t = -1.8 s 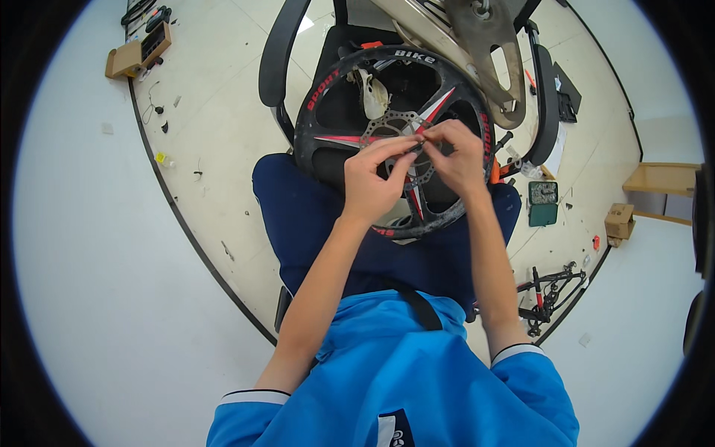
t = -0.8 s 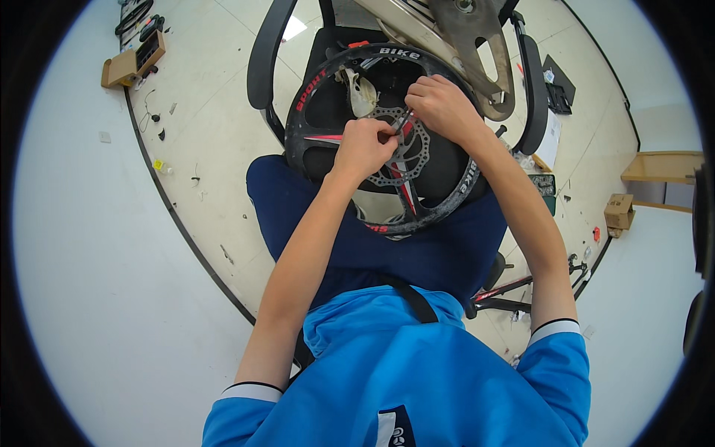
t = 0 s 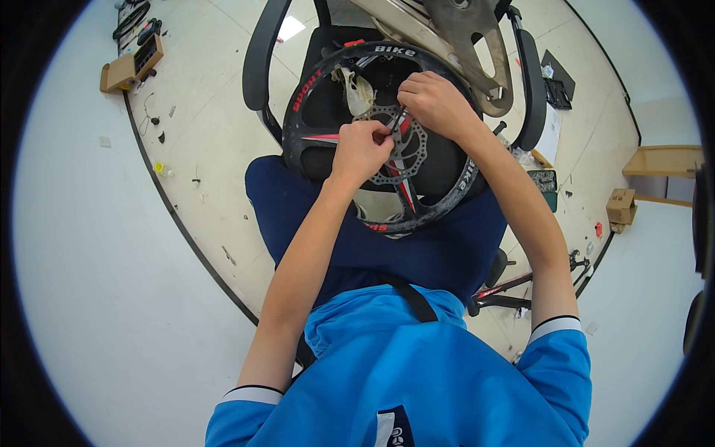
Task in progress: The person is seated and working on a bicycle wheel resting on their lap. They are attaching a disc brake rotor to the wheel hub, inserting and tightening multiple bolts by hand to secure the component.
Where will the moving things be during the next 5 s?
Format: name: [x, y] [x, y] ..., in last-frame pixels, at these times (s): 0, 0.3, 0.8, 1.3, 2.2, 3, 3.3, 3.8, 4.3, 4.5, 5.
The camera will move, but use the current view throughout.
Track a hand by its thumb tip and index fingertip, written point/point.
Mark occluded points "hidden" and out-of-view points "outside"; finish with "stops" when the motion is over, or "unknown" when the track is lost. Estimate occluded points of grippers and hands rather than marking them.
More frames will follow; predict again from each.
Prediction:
black L-shaped hex key: [398, 118] [396, 119] [394, 120] [393, 116] [414, 128] [415, 138] [412, 140] [440, 144] [431, 153] [426, 152] [396, 138]
left hand: [390, 137]/[388, 133] [390, 138]/[387, 132] [388, 138]/[385, 135] [392, 134]/[386, 135] [391, 138]/[385, 137] [324, 142]/[322, 142] [346, 162]/[344, 158] [350, 165]/[350, 163] [370, 150]/[368, 147] stops
right hand: [412, 108]/[408, 103] [408, 107]/[407, 101] [409, 108]/[408, 103] [404, 103]/[399, 96] [436, 128]/[436, 119] [437, 144]/[439, 138] [436, 149]/[439, 142] [439, 167]/[435, 164] [434, 174]/[430, 171] [430, 173]/[427, 170] [397, 142]/[397, 139]

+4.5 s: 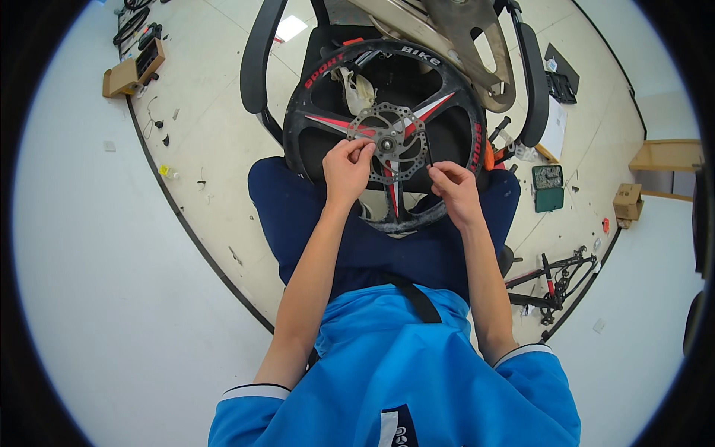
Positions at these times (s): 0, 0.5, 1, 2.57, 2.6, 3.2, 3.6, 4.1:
black L-shaped hex key: [428, 150] [397, 136] [388, 140] [382, 141] [385, 142] [380, 140] [377, 138] [381, 143]
right hand: [432, 171]/[429, 168] [398, 141]/[398, 137] [383, 147]/[383, 139] [373, 152]/[373, 144] [372, 152]/[373, 145] [377, 151]/[375, 141] [377, 143]/[377, 127] [374, 146]/[375, 136]

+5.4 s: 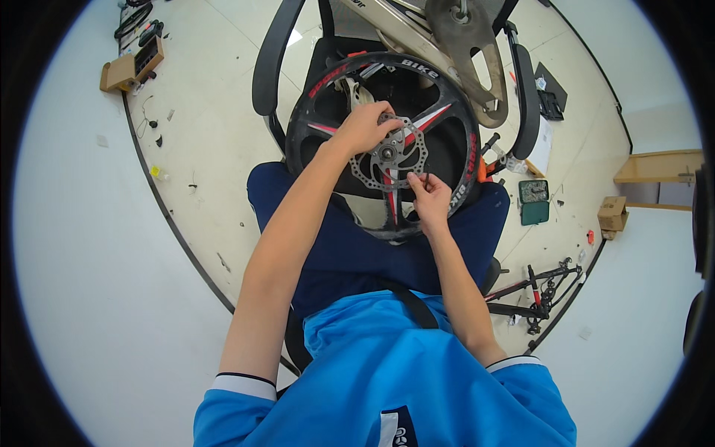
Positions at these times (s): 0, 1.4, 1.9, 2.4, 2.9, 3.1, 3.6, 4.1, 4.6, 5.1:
black L-shaped hex key: [426, 181] hidden hidden [409, 190] [401, 188] [398, 187] [390, 185] [392, 154] stops
left hand: [401, 123]/[390, 118] [375, 131]/[368, 142] [375, 130]/[369, 145] [370, 132]/[370, 148] [370, 130]/[367, 149] [364, 136]/[362, 145] [365, 121]/[363, 144] [366, 123]/[364, 144] [379, 149]/[379, 140] [381, 150]/[382, 144]
right hand: [410, 175]/[411, 181] [399, 173]/[412, 176] [399, 175]/[410, 176] [409, 192]/[417, 195] [397, 195]/[399, 200] [402, 192]/[405, 196] [406, 190]/[415, 200] [401, 149]/[403, 142] [416, 160]/[414, 165] [412, 161]/[412, 165]

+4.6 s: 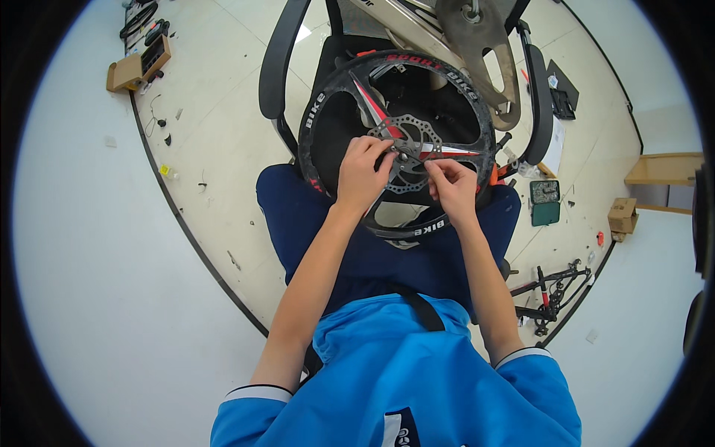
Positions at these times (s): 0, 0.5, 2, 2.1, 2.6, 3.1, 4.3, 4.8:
black L-shaped hex key: [411, 158] [409, 158] [446, 128] [449, 130] [455, 154] [468, 180] [460, 197] [423, 195]
left hand: [390, 153]/[390, 144] [391, 154]/[392, 148] [356, 152]/[352, 155] [351, 162]/[364, 171] [362, 145]/[370, 152] [425, 188]/[419, 156] [389, 114]/[381, 148] [407, 174]/[407, 162]
right hand: [427, 164]/[425, 169] [423, 165]/[423, 169] [455, 137]/[449, 143] [461, 141]/[456, 147] [468, 166]/[463, 171] [476, 192]/[471, 197] [474, 197]/[469, 200] [435, 194]/[433, 201]

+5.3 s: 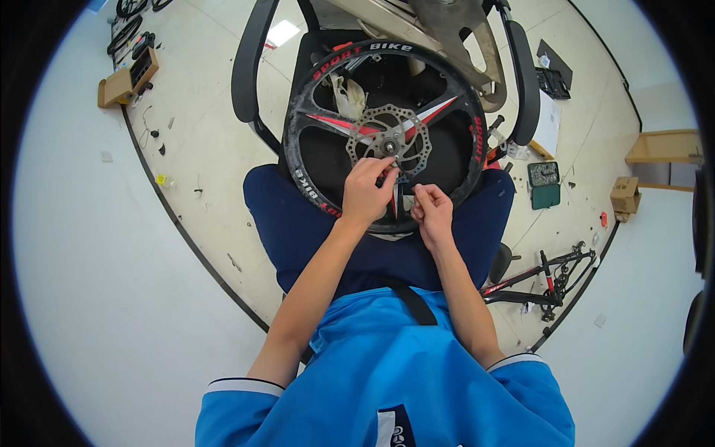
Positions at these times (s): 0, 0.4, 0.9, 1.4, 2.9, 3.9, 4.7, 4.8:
black L-shaped hex key: [406, 182] [400, 183] [400, 178] [408, 157] hidden hidden hidden hidden
left hand: [395, 170]/[394, 160] [392, 167]/[392, 159] [394, 164]/[394, 159] [397, 162]/[392, 161] [397, 114]/[385, 114] [350, 109]/[358, 128] [383, 175]/[396, 177] [385, 177]/[395, 182]
right hand: [418, 186]/[415, 192] [408, 190]/[406, 196] [409, 188]/[413, 198] [422, 150]/[427, 146] [421, 177]/[416, 187] [420, 125]/[423, 132] [365, 125]/[377, 112] [368, 114]/[383, 107]

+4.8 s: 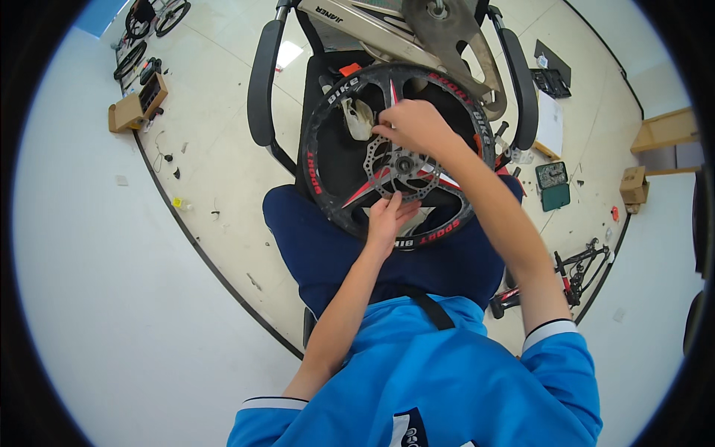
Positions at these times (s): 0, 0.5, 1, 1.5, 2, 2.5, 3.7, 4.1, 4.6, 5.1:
black L-shaped hex key: hidden [402, 223] [404, 193] [404, 193] [405, 195] [403, 196] [411, 204] [404, 195] [405, 202] [400, 194]
left hand: [398, 191]/[408, 196] [400, 227]/[400, 220] [409, 211]/[411, 202] [405, 210]/[408, 202] [404, 212]/[407, 204] [403, 193]/[405, 183] [402, 192]/[401, 185] [398, 192]/[398, 184] [404, 193]/[406, 179] [405, 188]/[404, 177]
right hand: [378, 132]/[391, 125] [403, 211]/[409, 215] [402, 195]/[403, 182] [399, 197]/[399, 182] [402, 197]/[400, 182] [398, 195]/[397, 177] [403, 189]/[403, 176] stops

